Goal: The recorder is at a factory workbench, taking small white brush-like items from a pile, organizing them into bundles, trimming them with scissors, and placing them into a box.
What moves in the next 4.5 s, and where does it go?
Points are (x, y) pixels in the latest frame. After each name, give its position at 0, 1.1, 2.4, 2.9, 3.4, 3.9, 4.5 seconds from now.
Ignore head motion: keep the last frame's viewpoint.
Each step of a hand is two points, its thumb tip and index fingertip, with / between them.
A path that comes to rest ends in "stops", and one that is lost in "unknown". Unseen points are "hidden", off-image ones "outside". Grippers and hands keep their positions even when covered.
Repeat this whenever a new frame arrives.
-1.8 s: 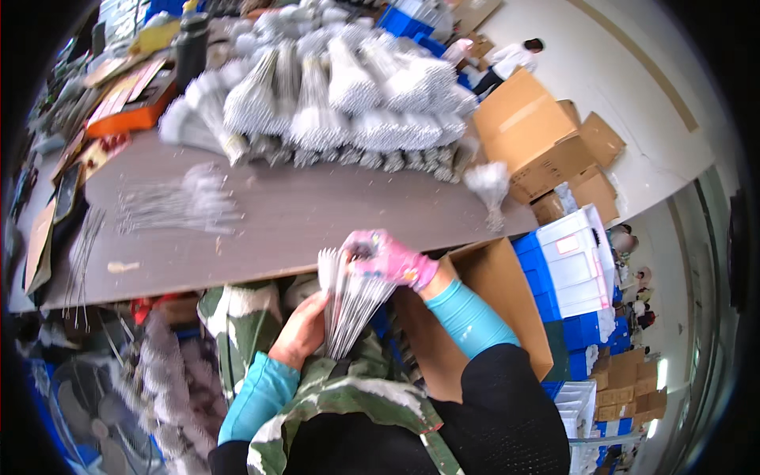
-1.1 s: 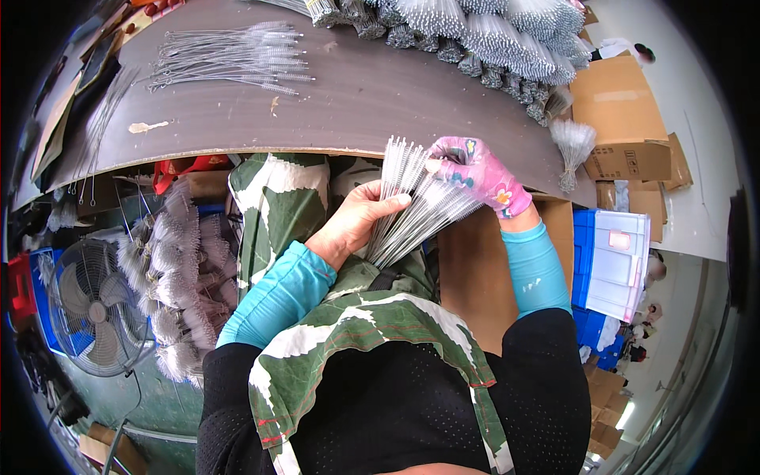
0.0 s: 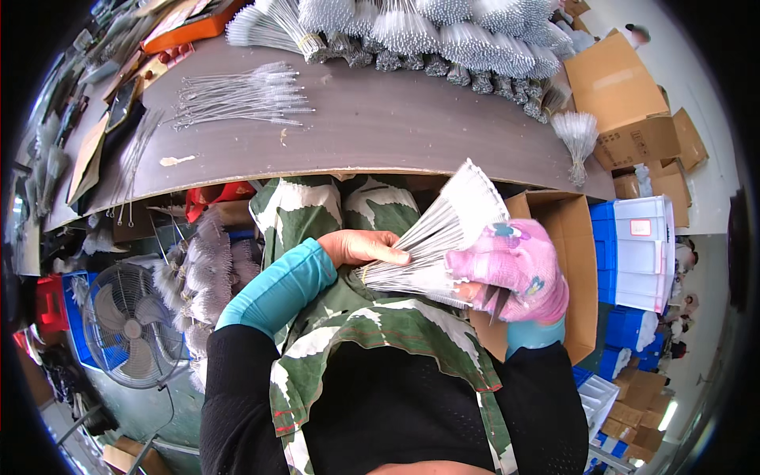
bundle of thin white wire brushes: (437, 241) (70, 249) (95, 249) (100, 250) (105, 228) (114, 214) (104, 227)
small dark scissors: hidden hidden (179, 173) (185, 174) (163, 173) (189, 148) hidden
left hand: (407, 257)/(417, 263) (169, 239)/(130, 217) (159, 244)/(148, 247) (165, 240)/(154, 245) (166, 238)/(158, 227) (147, 247)/(142, 237) (162, 236)/(153, 237)
right hand: (453, 283)/(447, 255) (126, 209)/(122, 187) (154, 198)/(150, 192) (154, 195)/(152, 192) (136, 216)/(136, 205) (159, 173)/(160, 172) (140, 223)/(135, 209)

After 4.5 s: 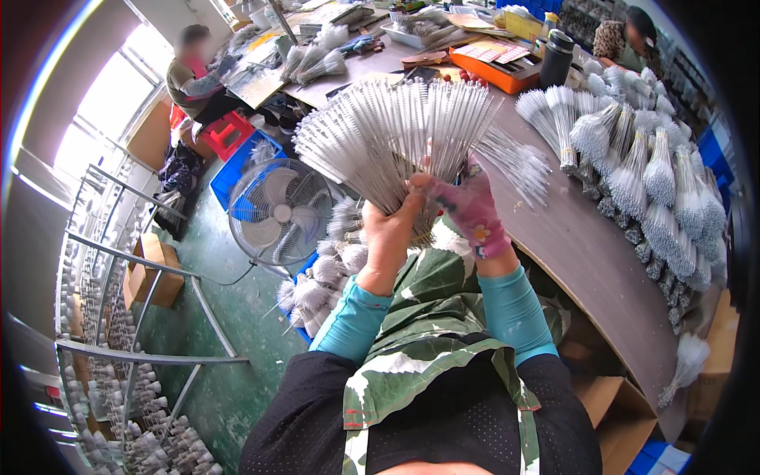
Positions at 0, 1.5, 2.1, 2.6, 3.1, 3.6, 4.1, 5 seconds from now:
small dark scissors: hidden (427, 206) (428, 183) (435, 182) (437, 191) (442, 192) (434, 187) (436, 184)
left hand: (419, 189)/(411, 183) (403, 192)/(398, 187) (408, 193)/(404, 178) stops
right hand: (428, 169)/(428, 159) (429, 173)/(394, 203) (432, 156)/(411, 176) (438, 156)/(417, 174) (438, 162)/(417, 181) (451, 166)/(422, 184) (440, 156)/(414, 173) (440, 163)/(417, 187)

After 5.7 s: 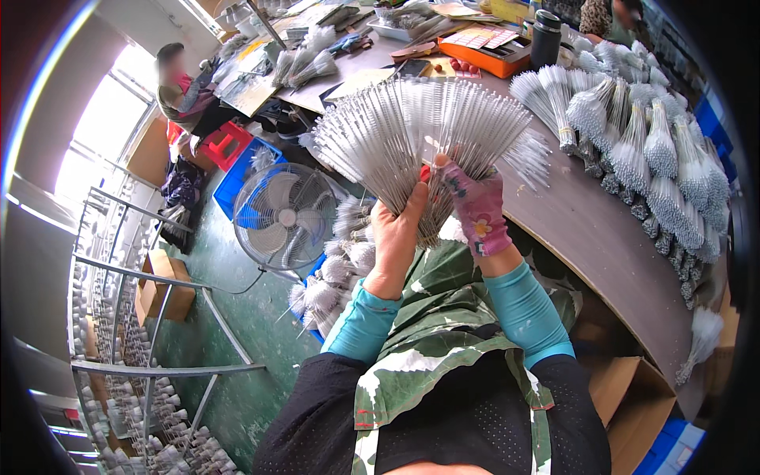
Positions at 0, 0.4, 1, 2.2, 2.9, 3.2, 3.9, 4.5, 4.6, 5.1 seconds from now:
bundle of thin white wire brushes: (416, 142) (412, 148) (411, 145) (390, 147) (384, 150) (416, 144) (425, 148) (444, 153) (452, 151) (464, 154)
left hand: (420, 186)/(416, 173) (416, 187)/(415, 175) (419, 185)/(416, 172) (409, 189)/(391, 176) (413, 194)/(396, 178) (428, 198)/(424, 176) (436, 197)/(437, 180) (441, 211)/(448, 172) (448, 211)/(455, 169) (464, 227)/(478, 201)
right hand: (437, 159)/(444, 153) (445, 159)/(450, 153) (426, 161)/(432, 153) (438, 156)/(431, 153) (436, 163)/(433, 152) (424, 178)/(424, 165) (443, 175)/(445, 166) (458, 172)/(462, 163) (466, 172)/(471, 163) (458, 189)/(476, 168)

